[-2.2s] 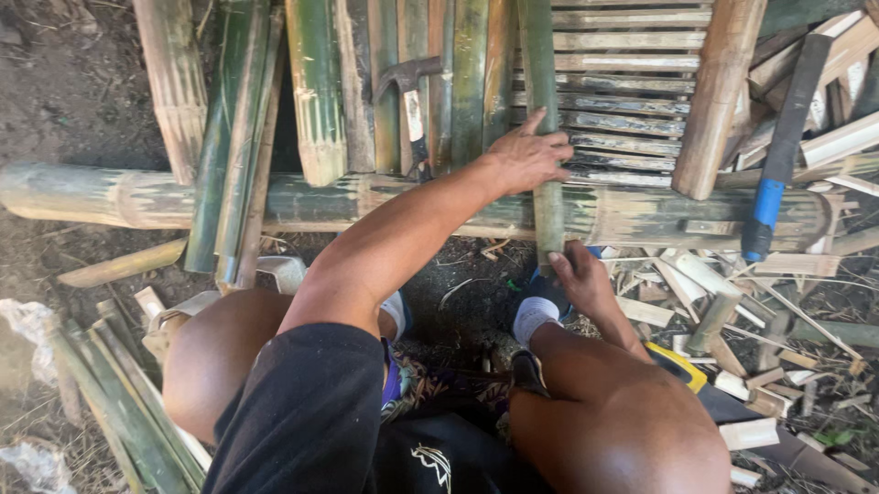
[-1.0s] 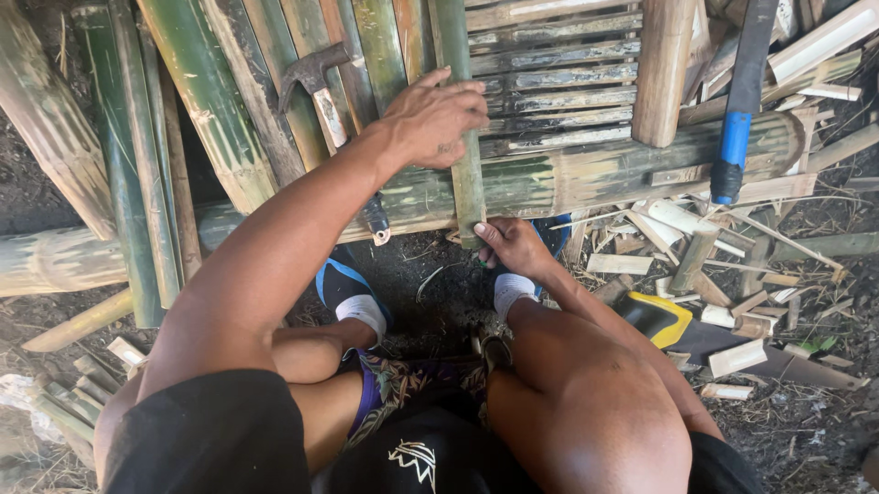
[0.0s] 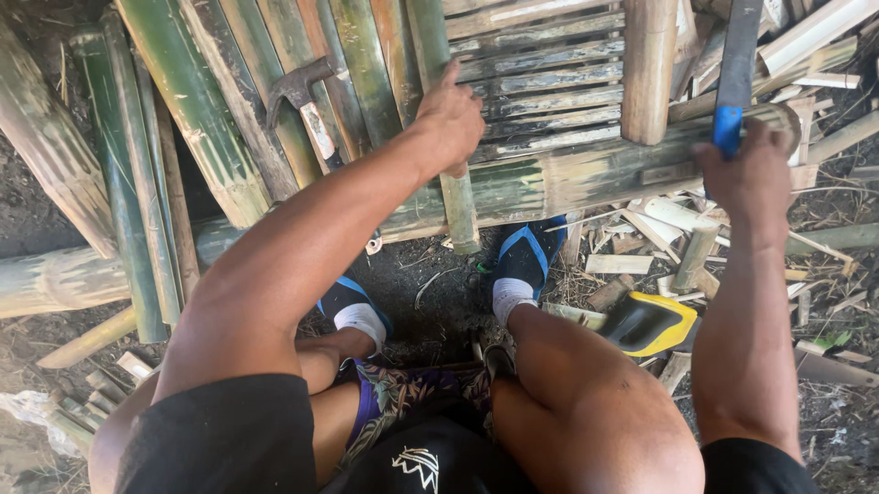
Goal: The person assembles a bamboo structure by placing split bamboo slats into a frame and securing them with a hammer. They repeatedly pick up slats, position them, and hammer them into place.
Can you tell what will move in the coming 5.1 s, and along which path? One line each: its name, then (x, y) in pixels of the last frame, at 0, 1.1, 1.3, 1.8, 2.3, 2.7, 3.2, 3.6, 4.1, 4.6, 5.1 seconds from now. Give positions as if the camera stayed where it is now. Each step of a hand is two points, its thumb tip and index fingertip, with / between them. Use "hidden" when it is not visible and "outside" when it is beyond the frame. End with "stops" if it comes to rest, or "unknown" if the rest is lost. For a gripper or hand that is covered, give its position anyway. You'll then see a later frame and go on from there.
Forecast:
green bamboo slat: (442, 103) (769, 205) (811, 231) (837, 254) (873, 267) outside (862, 319) outside (689, 297) (371, 237) (319, 170)
machete with blue handle: (735, 75) (715, 173) (700, 173) (728, 185) (701, 177) (688, 162) (689, 151) (711, 120) stops
left hand: (453, 175)/(457, 131) (644, 178)/(616, 153) (601, 193)/(577, 143) (539, 249)/(541, 220) (548, 259)/(554, 243) (557, 255)/(557, 239) (576, 218)/(573, 201) (553, 136)/(545, 106) (471, 171)/(467, 136) (396, 121)/(383, 94) (259, 183)/(256, 141)
right hand: (699, 151)/(745, 133) (639, 234)/(661, 215) (637, 231)/(655, 219) (675, 219)/(696, 209) (669, 220)/(694, 213) (671, 210)/(690, 207) (679, 209)/(679, 210) (595, 252)/(613, 237) (594, 231)/(604, 220) (802, 146)/(804, 149) (429, 119)/(437, 82)

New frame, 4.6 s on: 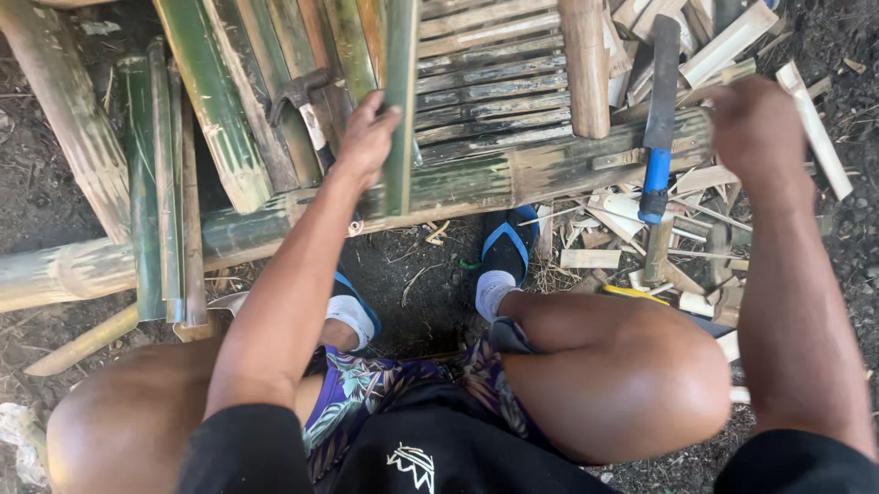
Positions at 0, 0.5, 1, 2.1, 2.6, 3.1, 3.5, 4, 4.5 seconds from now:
green bamboo slat: (400, 96) (360, 54) (332, 51) (213, 49) (213, 49) (213, 49) (339, 44) (371, 44) (378, 46)
brown bamboo slat: (192, 199) (192, 199) (192, 199) (192, 199) (141, 161) (143, 149) stops
claw hammer: (316, 133) (316, 133) (316, 133) (394, 116) (464, 176) (451, 175) (479, 184) (466, 189) (483, 179)
left hand: (399, 101)/(389, 80) (284, 136)/(284, 103) (223, 317)/(224, 314) (246, 311)/(239, 312) (250, 283)/(243, 279) (246, 211)/(248, 204) (417, 134)/(422, 131) (429, 142)/(435, 139) (412, 138)/(439, 112)
right hand: (723, 98)/(726, 104) (427, 100)/(434, 69) (409, 115)/(424, 71) (378, 156)/(387, 120) (437, 201)/(440, 195) (424, 201)/(432, 187) (460, 205)/(467, 204) (457, 206)/(465, 202) (470, 201)/(473, 198)

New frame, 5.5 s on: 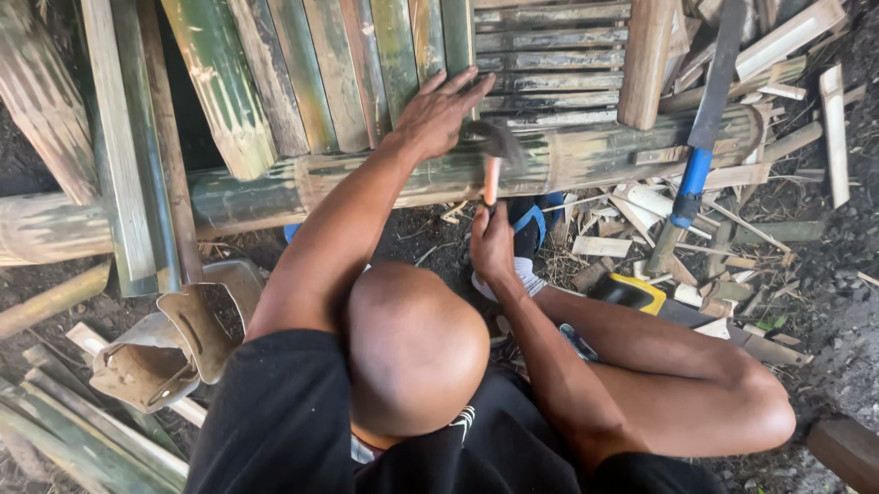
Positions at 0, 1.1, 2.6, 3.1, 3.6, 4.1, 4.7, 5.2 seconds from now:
green bamboo slat: (459, 34) (416, 45) (471, 32) (469, 16) (465, 21) stops
green bamboo slat with pale inside: (117, 137) (117, 137) (117, 137) (117, 137) (117, 137) (117, 137) (55, 153) (97, 152)
claw hammer: (492, 182) (407, 181) outside outside outside outside (384, 106) (385, 114)
left hand: (445, 127)/(491, 77) (229, 304)/(222, 304) outside outside outside outside (154, 227)/(111, 204) (106, 223)/(111, 214)
right hand: (483, 206)/(486, 208) (390, 216)/(399, 224) outside outside outside outside (376, 148)/(387, 122) (513, 121)/(519, 97)

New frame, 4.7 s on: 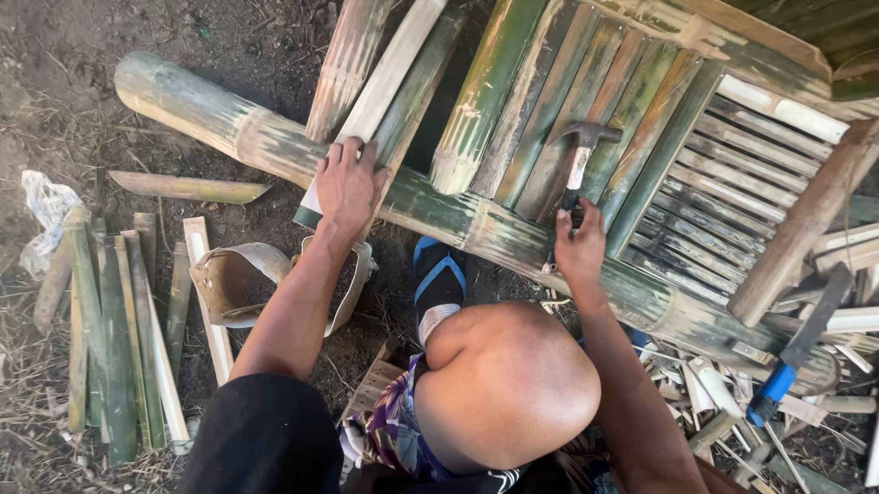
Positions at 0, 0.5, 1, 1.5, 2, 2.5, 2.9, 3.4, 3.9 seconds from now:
grey-green bamboo slat: (412, 96) (412, 96) (411, 96) (410, 96) (459, 78) (631, 188) (642, 225) (644, 221) (637, 228)
green bamboo slat with pale inside: (380, 89) (383, 92) (401, 126) (437, 133) stops
left hand: (384, 170)/(370, 139) (343, 147)/(345, 143) (359, 179)/(364, 181) (390, 186)/(361, 161) (423, 215)/(393, 166) (663, 252)/(720, 239) (715, 240)/(713, 245) (663, 259)/(693, 260) (657, 282)/(687, 264)
right hand: (563, 212)/(583, 199) (710, 257)/(721, 242) (798, 287)/(814, 276) (779, 290)/(791, 278) (796, 284)/(816, 273) (723, 377)/(713, 369) (632, 339)/(619, 340) (639, 324)/(625, 328) (670, 339)/(658, 337)

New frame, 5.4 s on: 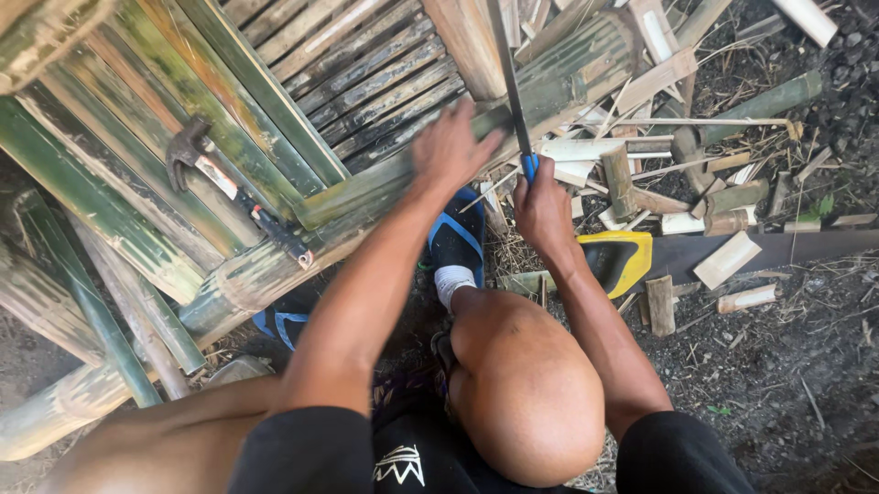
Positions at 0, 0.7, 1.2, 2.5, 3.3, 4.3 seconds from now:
grey-green bamboo slat: (446, 154) (509, 130) (507, 123) (497, 176) (296, 103) (299, 104)
machete with blue handle: (516, 110) (530, 92) (593, 71) (571, 103) (501, 32) (501, 32)
left hand: (502, 133)/(467, 103) (447, 242)/(439, 213) (447, 219)/(442, 183) (465, 241)/(477, 237) (326, 130)/(285, 115) (248, 419)/(250, 412)
right hand: (523, 178)/(537, 164) (536, 152)/(554, 134) (578, 136)/(605, 113) (568, 170)/(587, 168) (450, 133)/(450, 97) (351, 167)/(337, 113)

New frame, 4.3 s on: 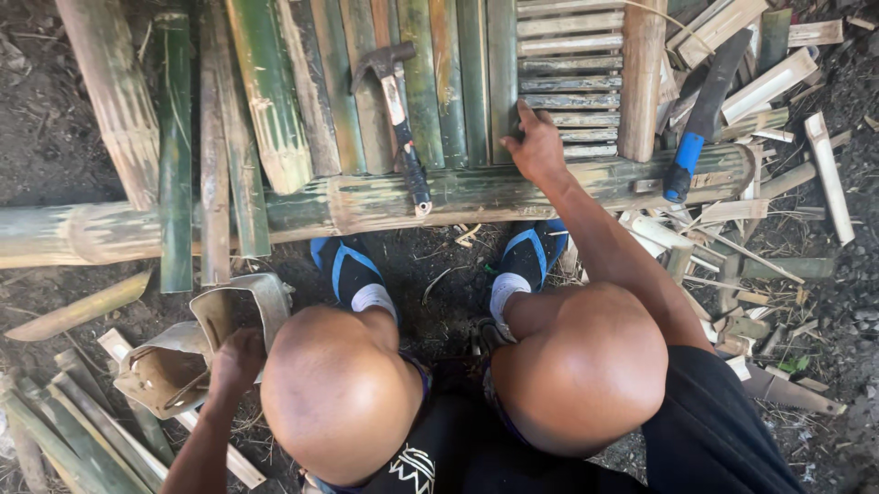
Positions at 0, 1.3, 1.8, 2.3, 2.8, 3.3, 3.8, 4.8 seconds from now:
claw hammer: (400, 126) (558, 193) (556, 198) (542, 192) (557, 219) (549, 194) (569, 195) (499, 180)
left hand: (258, 334)/(259, 330) (482, 148)/(486, 140) (513, 148)/(516, 148) (504, 151)/(519, 130) (493, 153)/(529, 105) (492, 154)/(525, 105) (318, 285)/(317, 275) (274, 343)/(271, 340)
right hand: (504, 144)/(521, 98) (545, 225)/(549, 224) (548, 223)/(551, 219) (540, 217)/(544, 215) (542, 232)/(547, 231) (541, 223)/(538, 225) (557, 223)/(557, 224) (494, 206)/(490, 215)

